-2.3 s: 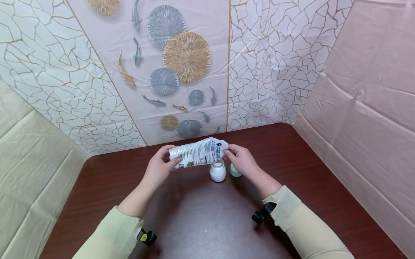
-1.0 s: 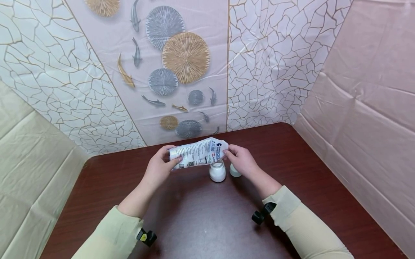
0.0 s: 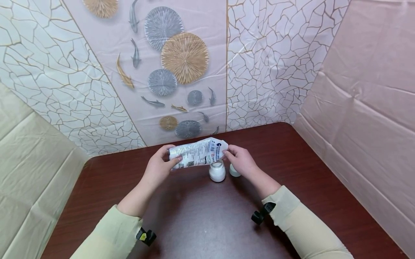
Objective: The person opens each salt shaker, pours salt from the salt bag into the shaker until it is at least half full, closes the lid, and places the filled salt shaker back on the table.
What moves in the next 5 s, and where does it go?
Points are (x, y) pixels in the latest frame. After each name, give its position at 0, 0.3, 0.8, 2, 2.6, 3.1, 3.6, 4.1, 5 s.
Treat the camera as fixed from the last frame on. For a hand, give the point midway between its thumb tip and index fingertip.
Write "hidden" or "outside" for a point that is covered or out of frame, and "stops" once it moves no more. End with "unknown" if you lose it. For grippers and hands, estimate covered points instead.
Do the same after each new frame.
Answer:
white printed salt bag: (198, 153) (198, 153) (198, 153) (196, 154) (195, 156) (193, 158) (192, 159) (189, 160) (182, 165)
left hand: (184, 153) (184, 153) (184, 153) (183, 156) (181, 159) (181, 162) (180, 165) (179, 168) (181, 178)
right hand: (228, 153) (228, 153) (228, 153) (227, 153) (225, 151) (224, 148) (220, 147) (211, 145) (189, 147)

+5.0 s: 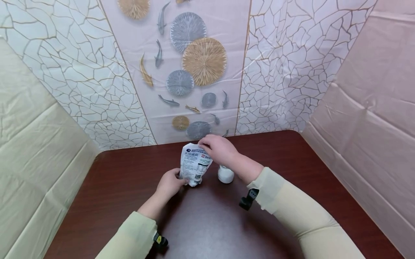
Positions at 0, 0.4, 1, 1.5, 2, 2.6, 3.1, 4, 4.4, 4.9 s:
white printed salt bag: (195, 164) (190, 166) (187, 166) stops
left hand: (191, 176) (191, 176) (189, 173) (188, 174) (186, 171) (179, 172) (183, 178) (215, 186) (221, 178) (226, 171)
right hand: (203, 147) (195, 149) (194, 150) (199, 153) (203, 150) (226, 154) (241, 158) (251, 170) stops

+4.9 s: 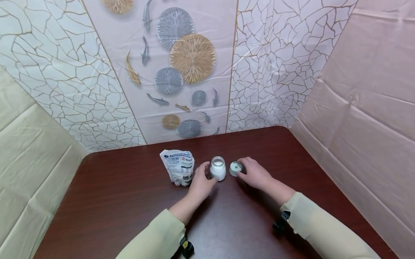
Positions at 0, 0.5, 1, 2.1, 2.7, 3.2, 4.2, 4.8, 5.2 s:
pale green shaker lid: (236, 169) (235, 169) (235, 168) (236, 164) (231, 154) (223, 156) (218, 159) stops
right hand: (241, 167) (237, 165) (236, 166) (237, 162) (232, 152) (224, 154) (219, 158) stops

